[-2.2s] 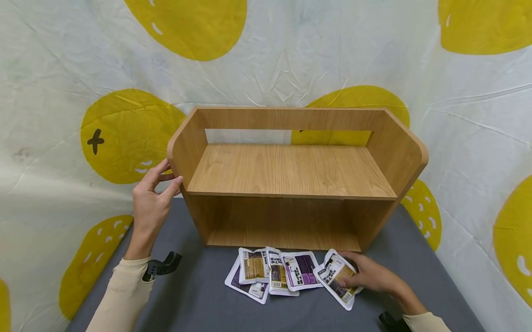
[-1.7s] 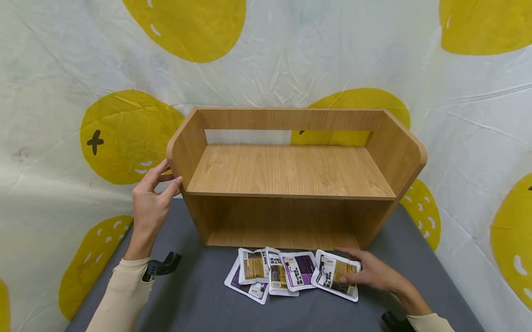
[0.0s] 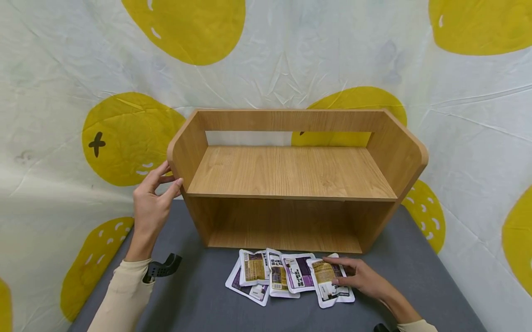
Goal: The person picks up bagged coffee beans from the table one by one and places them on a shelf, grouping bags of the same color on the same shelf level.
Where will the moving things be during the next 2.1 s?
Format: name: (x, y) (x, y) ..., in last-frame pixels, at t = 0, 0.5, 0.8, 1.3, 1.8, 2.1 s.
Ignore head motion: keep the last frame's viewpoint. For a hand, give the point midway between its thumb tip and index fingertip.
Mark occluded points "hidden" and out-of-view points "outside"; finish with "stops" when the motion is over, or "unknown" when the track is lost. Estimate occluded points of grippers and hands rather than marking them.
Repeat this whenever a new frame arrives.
yellow-labeled white coffee bag: (331, 280) (333, 279) (335, 274) (332, 267) (328, 256) (326, 248)
right hand: (334, 271) (338, 270) (340, 265) (340, 258) (338, 247) (337, 238)

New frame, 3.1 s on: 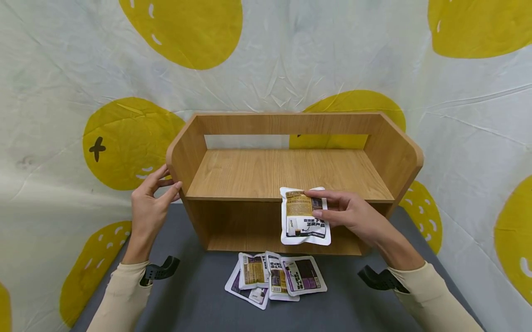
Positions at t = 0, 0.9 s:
yellow-labeled white coffee bag: (305, 216) (277, 191)
right hand: (316, 205) (286, 181)

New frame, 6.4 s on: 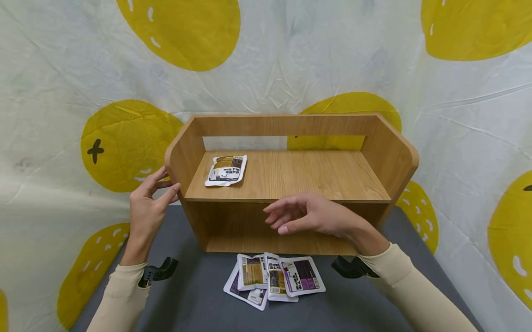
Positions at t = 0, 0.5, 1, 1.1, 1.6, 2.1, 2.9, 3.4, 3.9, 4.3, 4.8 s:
purple-labeled white coffee bag: (303, 276) (303, 276) (303, 276) (303, 276) (303, 276) (304, 279) (313, 288) (316, 294) stops
right hand: (277, 223) (285, 232) (289, 244) (289, 245) (283, 255) (281, 262) (283, 273) (277, 269) (275, 275) (273, 275) (281, 272)

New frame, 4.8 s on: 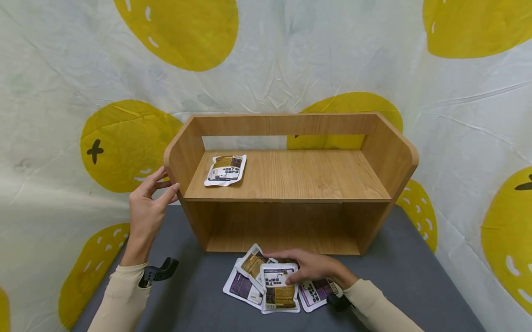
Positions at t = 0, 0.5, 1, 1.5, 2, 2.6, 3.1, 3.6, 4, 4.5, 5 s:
yellow-labeled white coffee bag: (280, 288) (281, 300) (281, 300) (283, 302) (282, 306) (291, 306) (285, 292) (285, 279) (284, 278) (284, 267) (283, 255)
right hand: (281, 271) (279, 292) (279, 297) (279, 299) (285, 307) (294, 303) (289, 285) (288, 266) (287, 267) (292, 258) (294, 246)

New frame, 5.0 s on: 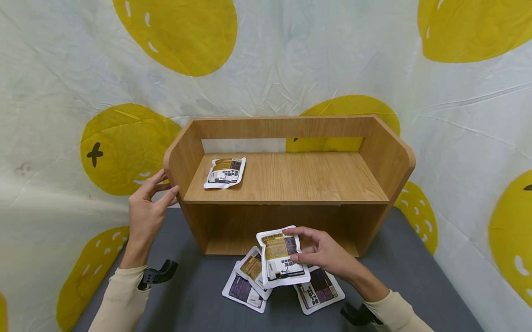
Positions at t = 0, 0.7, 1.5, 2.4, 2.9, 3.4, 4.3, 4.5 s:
yellow-labeled white coffee bag: (283, 256) (279, 234) (280, 215) (281, 182) (281, 174) (279, 172) (273, 172) hidden
right hand: (293, 248) (292, 225) (292, 203) (292, 172) (292, 164) (289, 162) (284, 163) unknown

